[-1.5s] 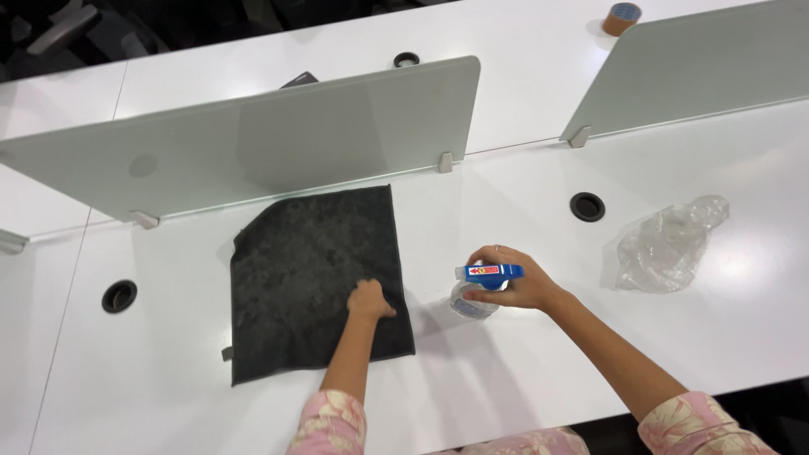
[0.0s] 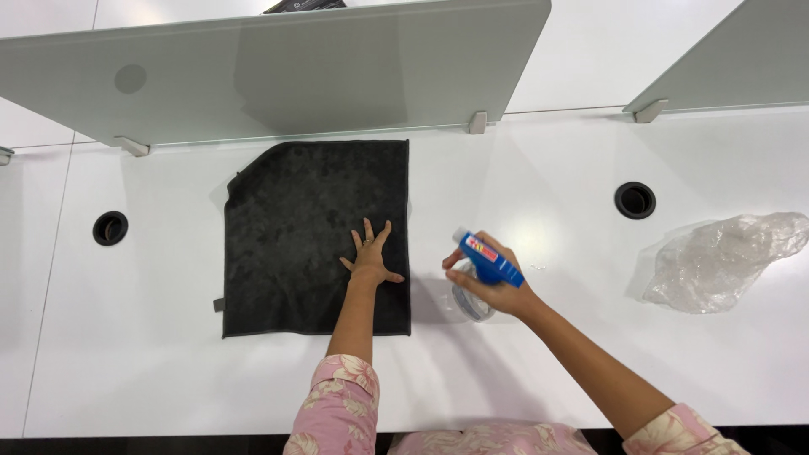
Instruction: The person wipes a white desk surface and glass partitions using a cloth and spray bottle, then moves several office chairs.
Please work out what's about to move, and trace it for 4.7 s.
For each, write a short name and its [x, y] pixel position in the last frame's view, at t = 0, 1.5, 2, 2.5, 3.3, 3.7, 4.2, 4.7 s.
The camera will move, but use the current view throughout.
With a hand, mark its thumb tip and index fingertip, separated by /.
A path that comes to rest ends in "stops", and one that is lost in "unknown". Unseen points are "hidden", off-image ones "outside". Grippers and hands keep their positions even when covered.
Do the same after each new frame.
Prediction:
clear spray bottle with blue trigger: [478, 278] [555, 324] [575, 368] [586, 349] [642, 264] [728, 303] [800, 298] [652, 224]
crumpled clear plastic bag: [718, 262] [718, 262] [718, 262] [718, 262] [718, 262] [718, 262] [721, 172] [727, 177]
left hand: [402, 283]/[390, 224] [406, 280]/[387, 217] [411, 275]/[387, 216] [410, 274]/[386, 215] [405, 246]/[405, 210] [607, 229]/[595, 231] [649, 203]/[649, 212] [413, 211]/[410, 209]
right hand: [450, 276]/[455, 257] [507, 291]/[511, 289] [524, 324]/[533, 319] [544, 299]/[551, 298] [617, 207]/[621, 202] [720, 249]/[713, 239] [783, 244]/[773, 233] [618, 174]/[621, 181]

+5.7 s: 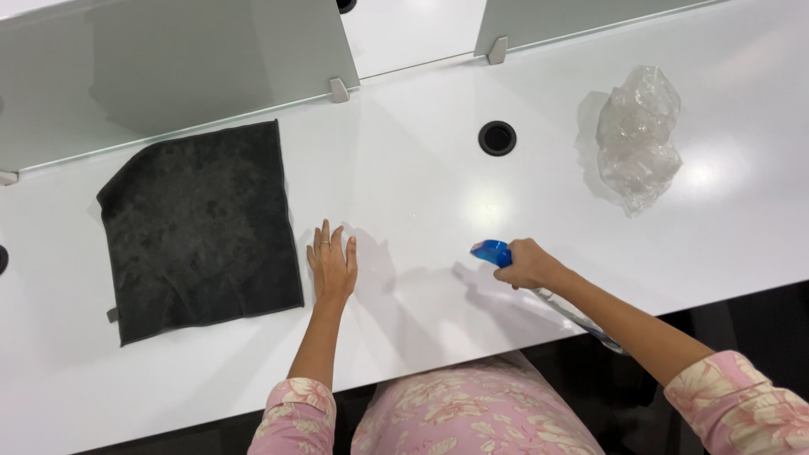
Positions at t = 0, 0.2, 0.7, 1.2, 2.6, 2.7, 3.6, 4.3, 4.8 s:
dark grey cloth: [202, 230] [202, 230] [202, 230] [202, 230] [202, 230] [202, 230] [265, 237] [330, 195] [319, 208]
clear spray bottle with blue trigger: [556, 300] [567, 306] [615, 254] [684, 165] [688, 137] stops
left hand: [352, 241]/[340, 230] [345, 242]/[333, 232] [341, 222]/[327, 216] [392, 212]/[373, 203] [376, 210]/[358, 202] [365, 208]/[360, 193] [354, 163]/[344, 139] [419, 129]/[405, 108] [390, 115]/[380, 106]
right hand: [502, 275]/[513, 277] [508, 272]/[518, 274] [559, 214]/[558, 212] [662, 123]/[666, 110] [675, 138]/[756, 124] [652, 156]/[719, 164] [579, 119]/[571, 108] [571, 111]/[565, 102] [569, 113]/[564, 104]

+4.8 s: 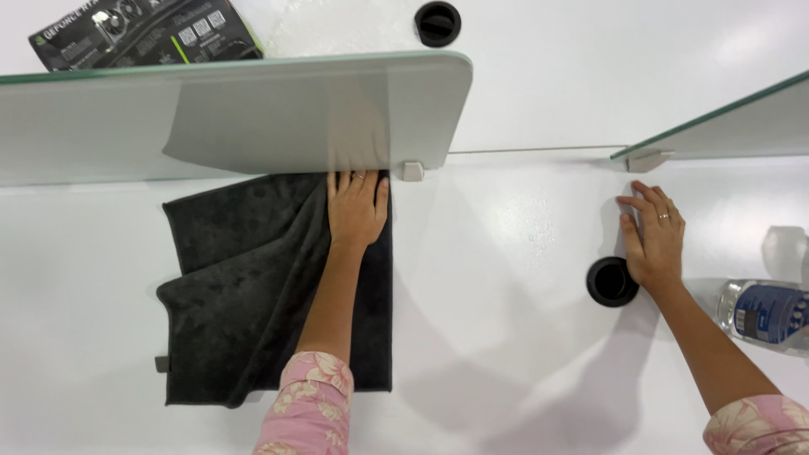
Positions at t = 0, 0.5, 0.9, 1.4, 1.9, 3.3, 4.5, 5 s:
dark grey cloth: [278, 291] [356, 293] [450, 279] [476, 260] [468, 268] [484, 342] [471, 332] [451, 383]
left hand: [384, 181]/[374, 162] [493, 246]/[473, 213] [591, 220]/[573, 184] [617, 187]/[603, 156] [586, 193]/[587, 156] [592, 339]/[580, 297] [411, 384]/[410, 373] outside
right hand: [628, 217]/[623, 202] [626, 216]/[620, 201] [626, 213]/[621, 196] [624, 221]/[624, 194] [628, 212]/[627, 190] [629, 215]/[626, 196] [503, 423]/[502, 402] outside/[506, 439]

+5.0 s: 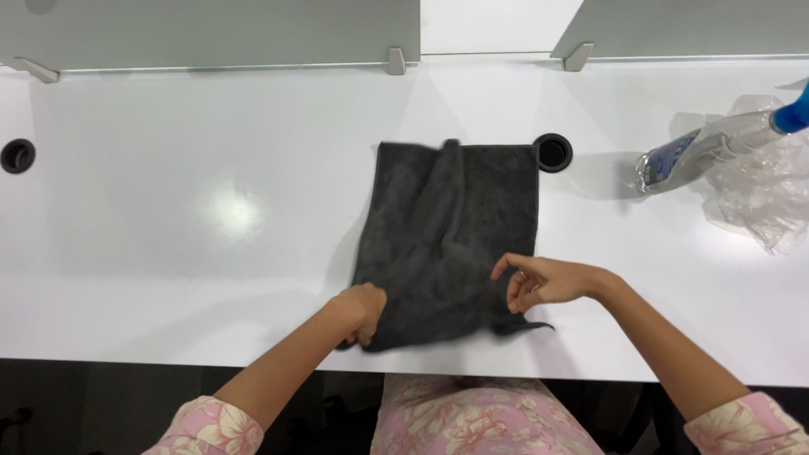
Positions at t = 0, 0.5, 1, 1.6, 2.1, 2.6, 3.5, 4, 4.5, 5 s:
dark grey cloth: [450, 244] [444, 254] [442, 252] [445, 220] [437, 193] [442, 192] [436, 223] [440, 233] [433, 218] [402, 284]
left hand: [360, 342]/[357, 333] [401, 186]/[405, 162] [415, 192]/[393, 164] [442, 177]/[425, 144] [434, 151]/[418, 120] [431, 144]/[418, 116] [428, 212]/[413, 182] [433, 220]/[417, 188] [424, 206]/[407, 176] [392, 289]/[377, 255]
right hand: [518, 308]/[497, 281] [469, 221]/[487, 189] [460, 215]/[478, 178] [451, 185]/[471, 144] [449, 152]/[465, 118] [448, 150]/[464, 113] [451, 229]/[467, 193] [454, 232]/[469, 192] [442, 226]/[460, 181] [412, 314]/[433, 260]

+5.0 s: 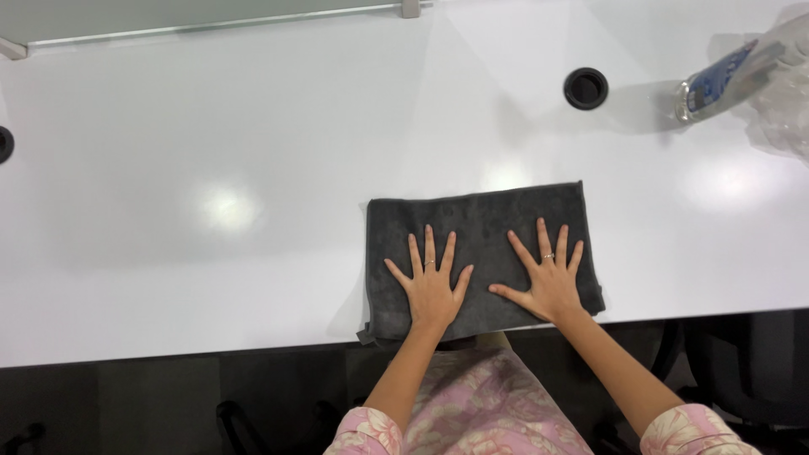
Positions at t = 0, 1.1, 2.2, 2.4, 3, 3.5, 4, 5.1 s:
dark grey cloth: [480, 263] [507, 264] [561, 177] [571, 170] [541, 162] [536, 192] [529, 247] [451, 255]
left hand: [470, 269]/[452, 233] [499, 267]/[483, 226] [556, 137]/[539, 95] [568, 128]/[550, 87] [538, 119]/[522, 78] [531, 168]/[512, 127] [521, 256]/[503, 215] [419, 271]/[402, 236]
right hand: [492, 293]/[511, 235] [512, 276]/[541, 218] [560, 147]/[624, 71] [572, 135]/[639, 58] [544, 130]/[609, 55] [547, 177]/[596, 105] [540, 264]/[592, 194] [460, 282]/[528, 219]

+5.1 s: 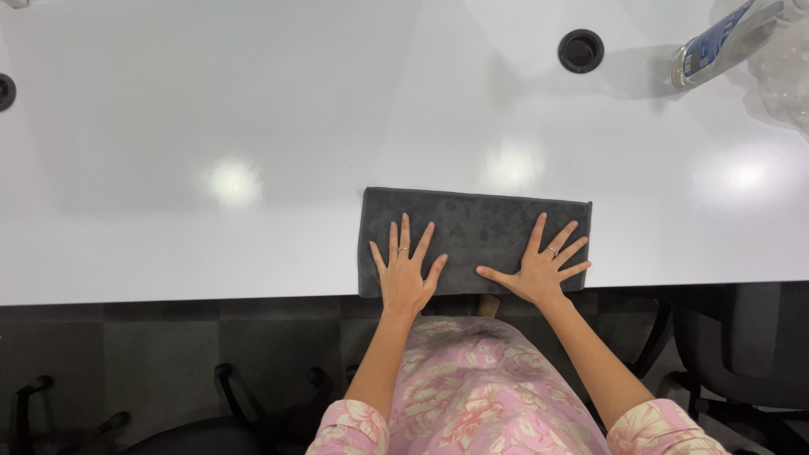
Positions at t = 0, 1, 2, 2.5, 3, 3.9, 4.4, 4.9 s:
dark grey cloth: [474, 245] [512, 208] [560, 87] [586, 44] [591, 30] stops
left hand: [445, 257]/[431, 224] [490, 172]/[468, 140] [537, 23]/outside outside outside outside outside outside
right hand: [480, 272]/[546, 218] [518, 198]/[575, 133] [565, 54]/outside [597, 4]/outside outside outside outside outside

